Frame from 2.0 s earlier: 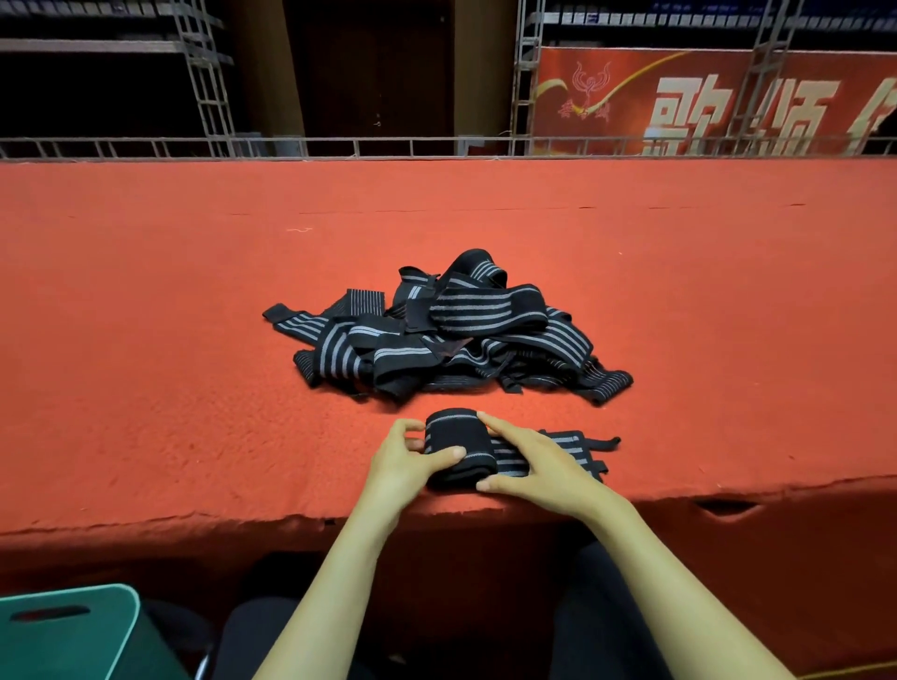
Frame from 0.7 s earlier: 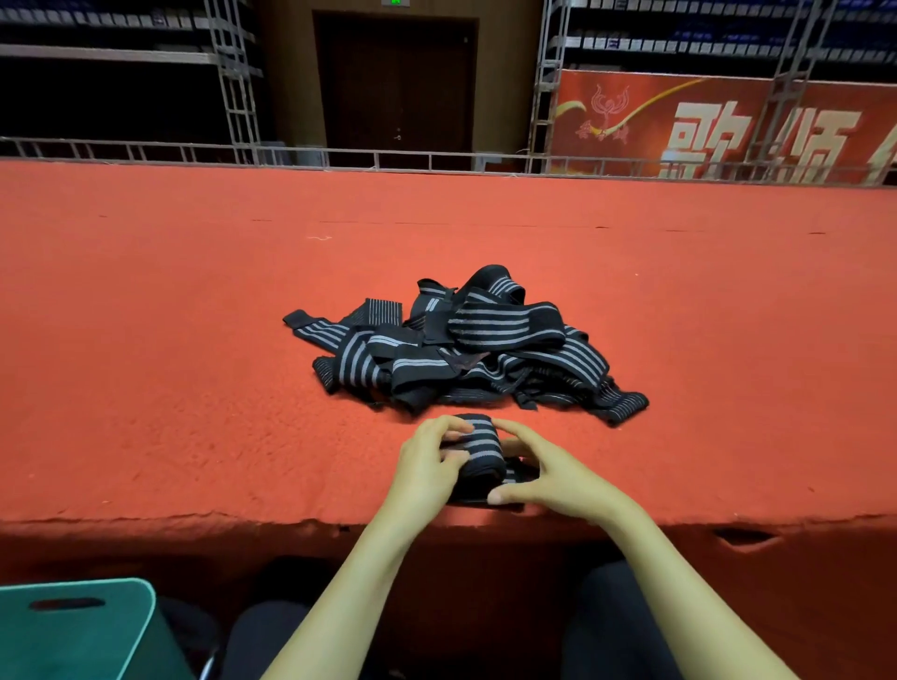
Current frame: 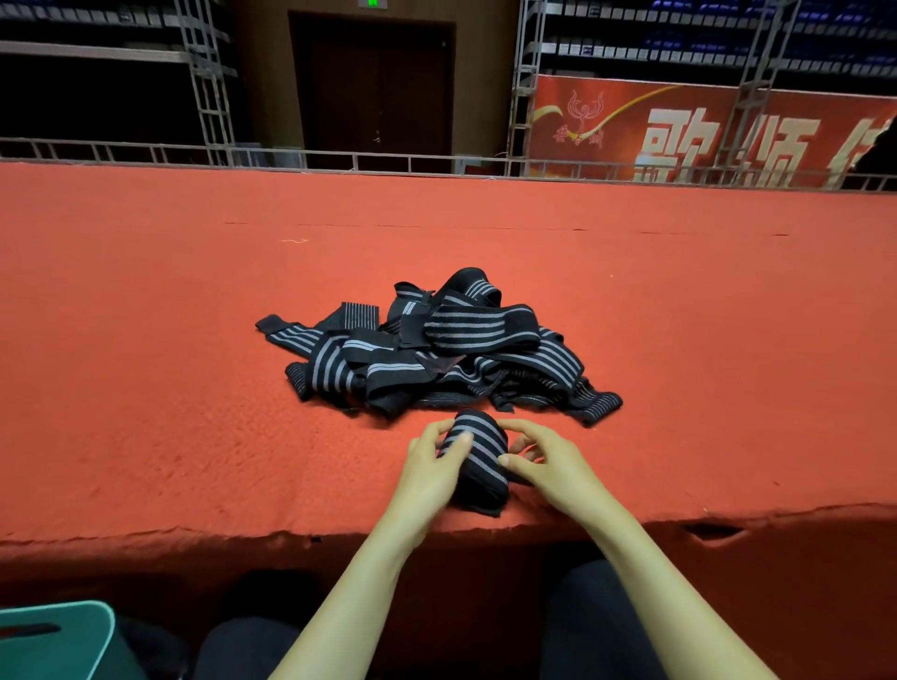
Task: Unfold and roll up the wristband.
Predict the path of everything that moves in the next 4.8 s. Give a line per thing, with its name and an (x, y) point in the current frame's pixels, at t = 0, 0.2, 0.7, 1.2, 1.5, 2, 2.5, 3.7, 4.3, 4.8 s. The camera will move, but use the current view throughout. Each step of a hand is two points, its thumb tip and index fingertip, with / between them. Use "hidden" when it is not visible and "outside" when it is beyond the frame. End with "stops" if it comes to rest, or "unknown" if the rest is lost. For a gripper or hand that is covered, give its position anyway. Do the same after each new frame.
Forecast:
rolled black striped wristband: (478, 460) (483, 457) (495, 442) (479, 440) (475, 442) (452, 436) (455, 429) (661, 355) (662, 366) (664, 363)
left hand: (470, 435)/(466, 422) (457, 440)/(469, 431) (496, 454)/(452, 412) (480, 459)/(460, 399) (476, 459)/(465, 405) (455, 466)/(442, 419) (469, 458)/(442, 392) (659, 351)/(636, 355) (657, 364)/(637, 353) (649, 387)/(654, 362)
right hand: (500, 459)/(492, 423) (511, 438)/(503, 445) (507, 451)/(499, 426) (495, 456)/(494, 393) (488, 452)/(488, 406) (489, 447)/(473, 424) (479, 432)/(478, 399) (672, 346)/(661, 348) (669, 351)/(685, 343) (676, 375)/(672, 354)

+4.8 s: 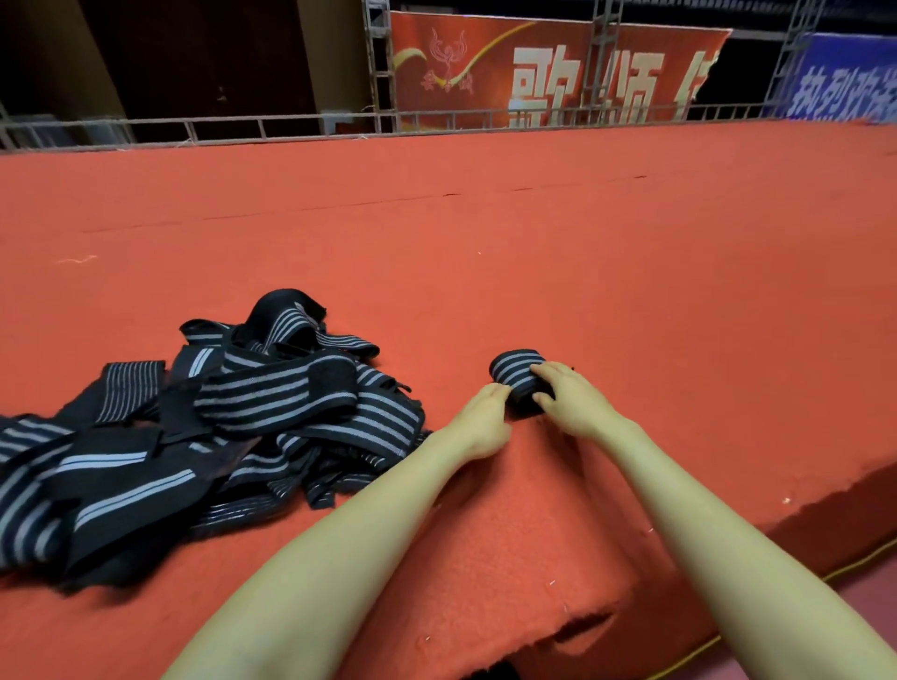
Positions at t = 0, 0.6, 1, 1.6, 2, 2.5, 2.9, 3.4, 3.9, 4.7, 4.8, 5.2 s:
black wristband with four grey stripes: (269, 393) (269, 393) (262, 398) (284, 399) (278, 415) (210, 566) (240, 595) (255, 629) (276, 629) (254, 635) (257, 635) (292, 611)
left hand: (503, 422)/(508, 383) (279, 423)/(270, 373) (224, 432)/(200, 377) (218, 416)/(219, 389) (165, 417)/(171, 414) (94, 539)/(108, 579) (45, 649)/(15, 621) outside (143, 674)/(171, 635) (349, 584)/(340, 529) (356, 573)/(338, 522) (364, 573)/(339, 517)
right hand: (534, 394)/(530, 365) (332, 413)/(322, 377) (274, 425)/(297, 348) (320, 433)/(326, 355) (322, 427)/(337, 367) (192, 535)/(262, 533) (266, 471)/(290, 485) (424, 520)/(432, 442) (431, 565)/(440, 535) (414, 544)/(416, 535) (438, 525)/(449, 522) (472, 536)/(472, 502)

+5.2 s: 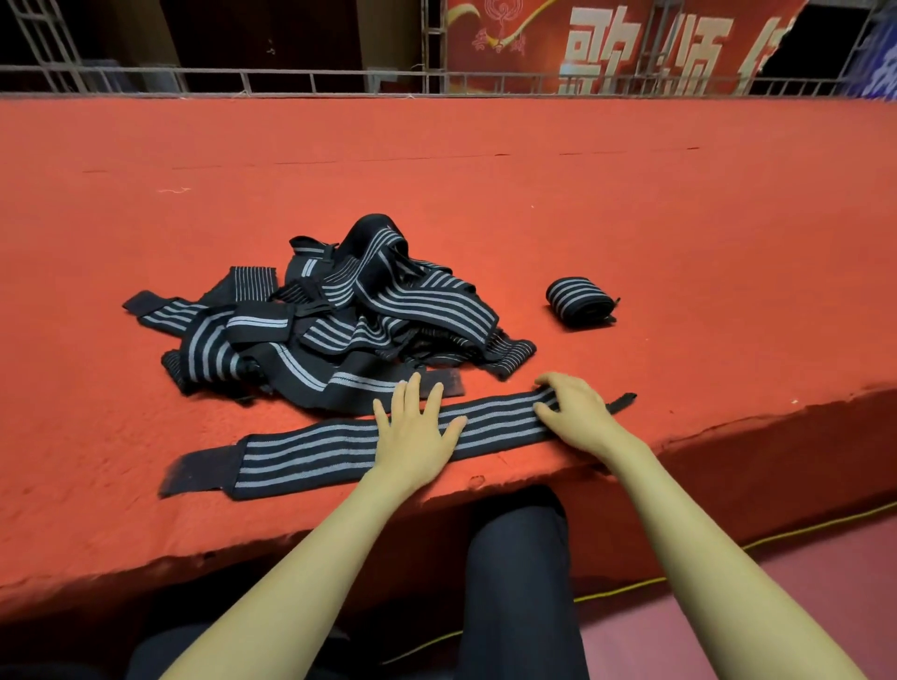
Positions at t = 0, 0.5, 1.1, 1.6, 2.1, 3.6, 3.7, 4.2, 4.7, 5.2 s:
black wristband with four grey stripes: (399, 443) (410, 439) (419, 446) stops
black striped wristband with velcro patch: (443, 310) (443, 310) (443, 310) (452, 290) (437, 290) (464, 329) (467, 332) (488, 340) (533, 307) (455, 354)
left hand: (460, 414)/(437, 380) (314, 456)/(302, 431) (348, 386)/(353, 371) (351, 281)/(352, 264) (421, 309)/(420, 290) (409, 279)/(404, 250) (412, 286)/(409, 261) (422, 298)/(414, 285) (445, 218)/(453, 217) (383, 309)/(385, 296)
right hand: (538, 405)/(537, 384) (445, 438)/(449, 407) (442, 361)/(440, 341) (365, 260)/(391, 245) (451, 292)/(454, 273) (419, 275)/(435, 266) (429, 275)/(437, 274) (487, 266)/(480, 273) (515, 220)/(505, 230) (444, 291)/(444, 297)

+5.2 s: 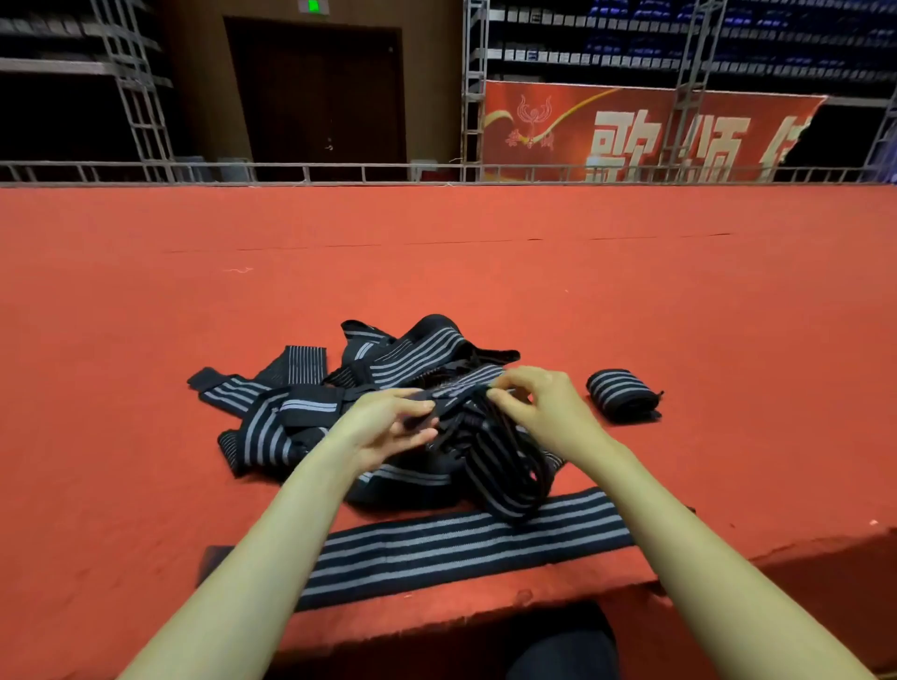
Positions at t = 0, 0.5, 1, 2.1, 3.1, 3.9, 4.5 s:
black striped wristband with velcro patch: (502, 456) (472, 480) (464, 498) (436, 493) (428, 473) (443, 487) (445, 479)
left hand: (432, 407)/(434, 394) (354, 439)/(347, 409) (331, 465)/(331, 444) (234, 516)/(236, 500) (226, 487)/(229, 482) (247, 539)/(256, 506) (345, 550)/(330, 522)
right hand: (491, 392)/(490, 397) (519, 444)/(491, 426) (490, 457)/(491, 442) (609, 423)/(602, 419) (610, 422)/(603, 416) (588, 491)/(590, 478) (468, 537)/(478, 504)

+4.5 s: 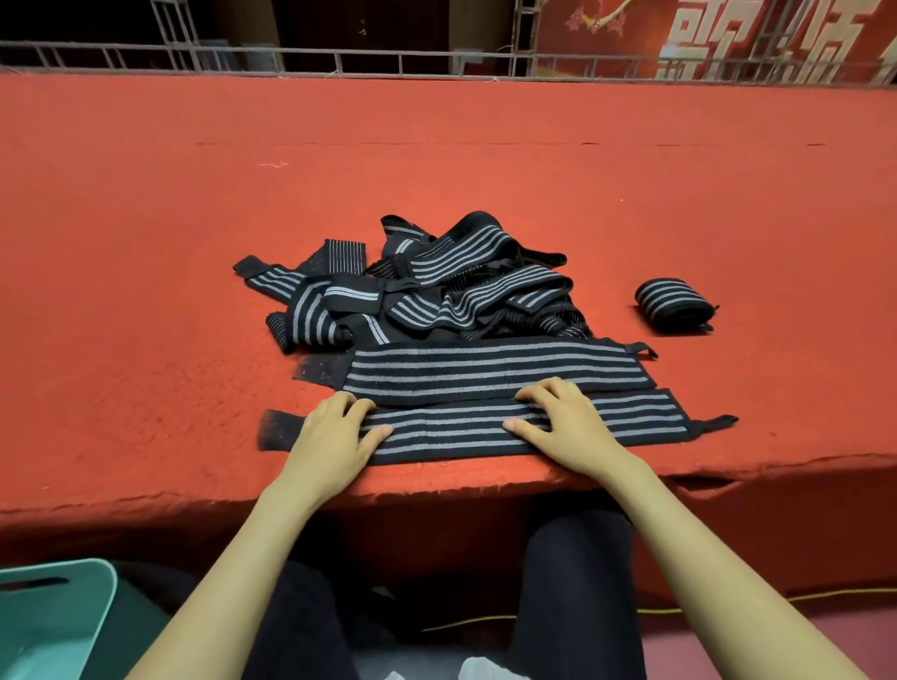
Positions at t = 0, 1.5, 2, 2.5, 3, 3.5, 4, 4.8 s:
black striped wristband with velcro patch: (484, 369) (469, 379) (468, 395) (478, 389) (472, 369) (476, 374) (488, 359) (476, 350)
black wristband with two white stripes: (371, 331) (371, 331) (371, 331) (395, 334) (398, 316) (387, 322) (393, 328) (417, 326)
left hand: (387, 421)/(373, 398) (392, 354)/(373, 358) (377, 397)/(376, 389) (432, 382)/(402, 367) (428, 383)/(392, 358) (459, 327)/(461, 312) (473, 302)/(469, 309) (371, 354)/(366, 357)
right hand: (504, 421)/(514, 395) (516, 399)/(521, 366) (523, 398)/(516, 371) (423, 348)/(426, 339) (447, 290)/(454, 289) (482, 346)/(486, 315) (508, 351)/(526, 327) (549, 341)/(551, 338)

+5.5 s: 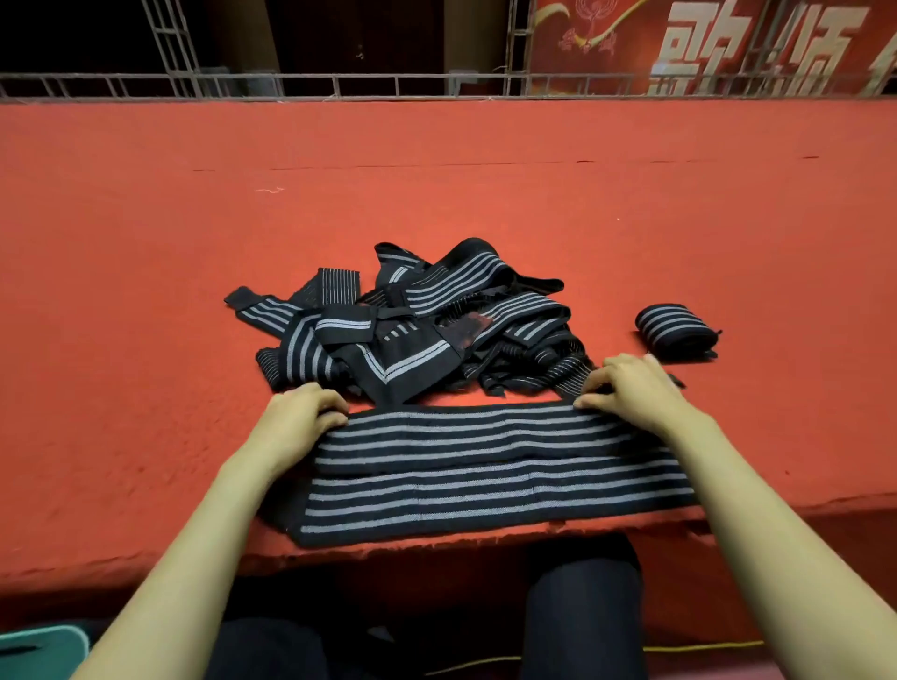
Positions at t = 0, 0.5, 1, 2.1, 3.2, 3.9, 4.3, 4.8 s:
black striped wristband with thumb loop: (458, 278) (458, 278) (458, 278) (458, 278) (473, 235) (403, 257) (394, 323) (400, 316)
left hand: (345, 416)/(347, 414) (380, 422)/(392, 413) (429, 429)/(425, 421) (405, 330)/(406, 327) (415, 317)/(401, 294) (362, 243)/(361, 257) (320, 323)/(301, 350) (414, 258)/(410, 248)
right hand: (570, 399)/(581, 395) (554, 416)/(553, 402) (481, 395)/(478, 381) (447, 300)/(439, 295) (476, 206)/(486, 210) (489, 309)/(481, 276) (468, 301)/(464, 284) (429, 320)/(407, 295)

